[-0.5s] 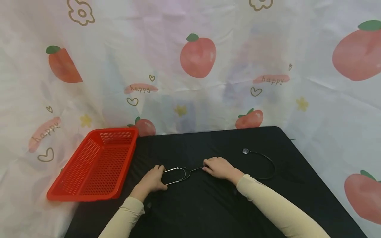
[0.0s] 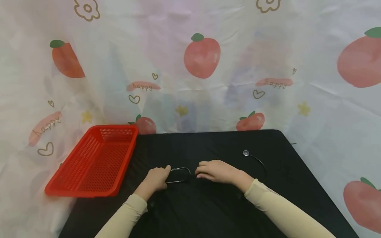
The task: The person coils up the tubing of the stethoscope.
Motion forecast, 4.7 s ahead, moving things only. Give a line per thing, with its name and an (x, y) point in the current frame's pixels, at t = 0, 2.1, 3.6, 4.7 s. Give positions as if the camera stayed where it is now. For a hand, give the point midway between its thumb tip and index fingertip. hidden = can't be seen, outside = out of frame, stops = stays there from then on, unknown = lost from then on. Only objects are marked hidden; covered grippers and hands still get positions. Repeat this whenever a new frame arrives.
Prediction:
black and silver stethoscope: (192, 175) (216, 175) (191, 160) (217, 192)
left hand: (174, 179) (212, 191) (187, 173) (199, 207)

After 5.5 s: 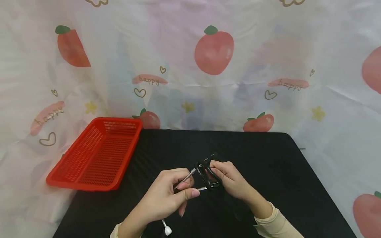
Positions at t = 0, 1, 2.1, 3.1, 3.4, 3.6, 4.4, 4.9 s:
black and silver stethoscope: (206, 177) (166, 148) (229, 198) (197, 166) (179, 153) (177, 152) (217, 192) (226, 201)
left hand: (198, 193) (168, 162) (215, 207) (195, 183) (181, 169) (179, 166) (211, 201) (219, 206)
right hand: (217, 174) (232, 192) (234, 144) (230, 179) (234, 192) (231, 202) (216, 162) (211, 163)

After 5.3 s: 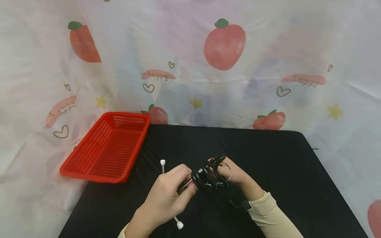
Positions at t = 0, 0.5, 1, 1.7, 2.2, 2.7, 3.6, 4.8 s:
black and silver stethoscope: (205, 177) (195, 172) (193, 166) (194, 165) (202, 175) (205, 175) (212, 179) (213, 181)
left hand: (202, 186) (187, 181) (187, 179) (189, 178) (195, 184) (199, 184) (204, 189) (208, 190)
right hand: (215, 168) (230, 190) (223, 194) (221, 192) (220, 196) (225, 195) (230, 197) (233, 173)

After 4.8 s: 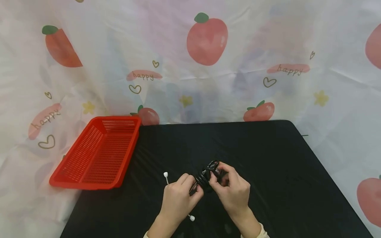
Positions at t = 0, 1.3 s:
right hand: (224, 168) (212, 175)

